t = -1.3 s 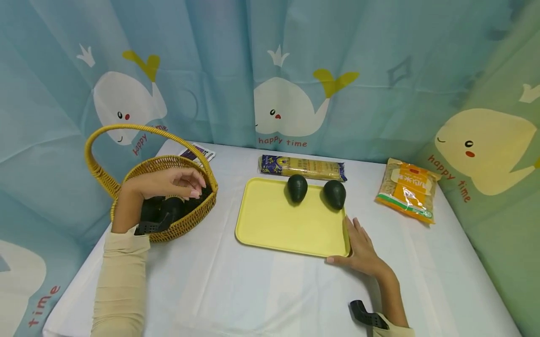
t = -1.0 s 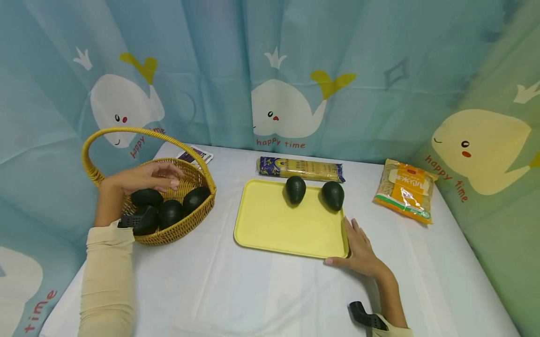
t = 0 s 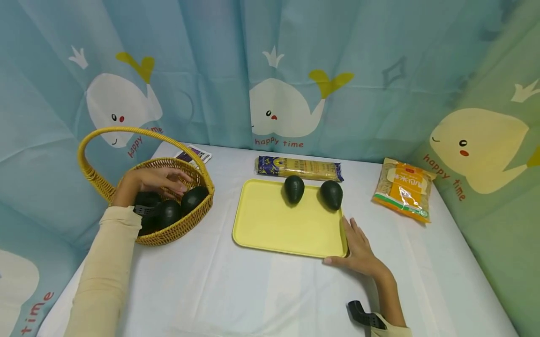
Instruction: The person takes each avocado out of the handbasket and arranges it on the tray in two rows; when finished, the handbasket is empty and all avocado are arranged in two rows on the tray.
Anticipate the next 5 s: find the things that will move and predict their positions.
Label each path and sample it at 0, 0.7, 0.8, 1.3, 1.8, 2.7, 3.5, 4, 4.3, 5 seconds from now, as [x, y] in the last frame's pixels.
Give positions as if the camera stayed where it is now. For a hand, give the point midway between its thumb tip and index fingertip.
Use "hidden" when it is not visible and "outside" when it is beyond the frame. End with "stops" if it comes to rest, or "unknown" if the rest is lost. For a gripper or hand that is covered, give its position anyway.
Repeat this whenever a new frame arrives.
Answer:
dark green avocado: [195, 198] [196, 198] [196, 198] [196, 198] [190, 194] [181, 182] [175, 172] [168, 164] [169, 164] [165, 172]
left hand: [197, 186] [208, 193] [209, 193] [209, 192] [205, 187] [195, 173] [187, 160] [182, 163] [183, 163] [176, 157]

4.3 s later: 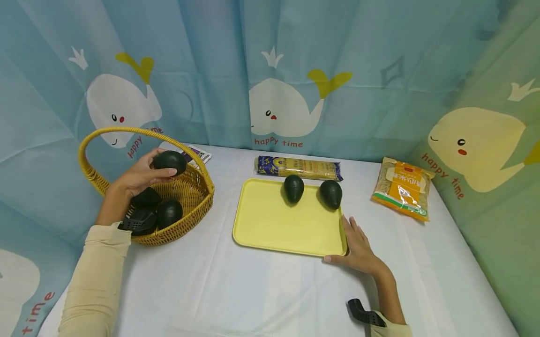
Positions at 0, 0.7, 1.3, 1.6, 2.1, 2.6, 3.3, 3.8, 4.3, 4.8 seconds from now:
dark green avocado: [170, 164] [165, 172] [169, 176] [173, 182] [187, 194] [213, 205] [237, 202] [246, 197] [254, 189] [254, 184]
left hand: [183, 163] [176, 157] [182, 171] [186, 176] [199, 191] [227, 196] [253, 199] [264, 194] [271, 186] [271, 182]

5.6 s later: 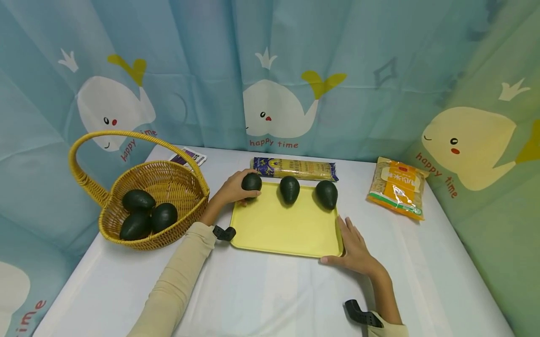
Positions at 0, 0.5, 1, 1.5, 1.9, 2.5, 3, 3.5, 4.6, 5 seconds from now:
left hand: [269, 182] [269, 181] [268, 180] [269, 180] [272, 181] [267, 180] [269, 180] [269, 179] [247, 193] [214, 196]

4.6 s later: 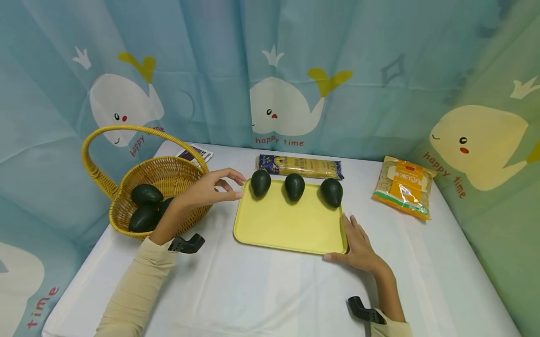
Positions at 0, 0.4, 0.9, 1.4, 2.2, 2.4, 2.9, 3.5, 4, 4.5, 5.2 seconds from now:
dark green avocado: [147, 195] [147, 195] [147, 195] [147, 195] [151, 193] [153, 193] [154, 191] [155, 189] [157, 188] [161, 177] [166, 179]
left hand: [253, 189] [220, 192] [184, 174] [171, 172] [173, 183] [173, 187] [174, 188] [174, 185] [178, 179] [180, 180] [180, 176]

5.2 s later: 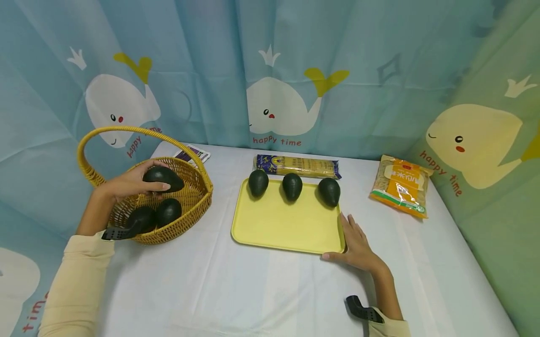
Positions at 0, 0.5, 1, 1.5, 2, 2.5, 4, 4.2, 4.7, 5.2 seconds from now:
dark green avocado: [163, 180] [167, 184] [184, 195] [218, 213] [258, 223] [289, 225] [329, 231] stops
left hand: [177, 176] [180, 180] [200, 194] [234, 207] [273, 218] [304, 223] [343, 224] [345, 225] [347, 224] [343, 219]

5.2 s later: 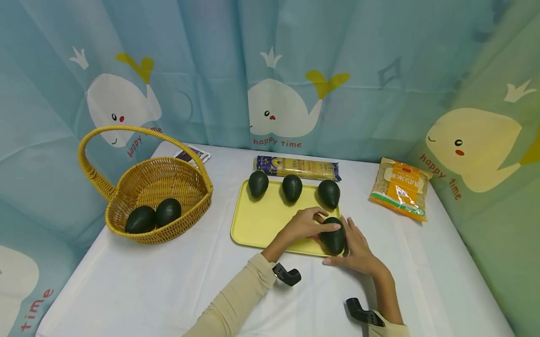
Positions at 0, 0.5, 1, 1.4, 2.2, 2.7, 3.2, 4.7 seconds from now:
left hand: [343, 221] [342, 222] [341, 221] [335, 217] [315, 219] [284, 210] [234, 195] [180, 187]

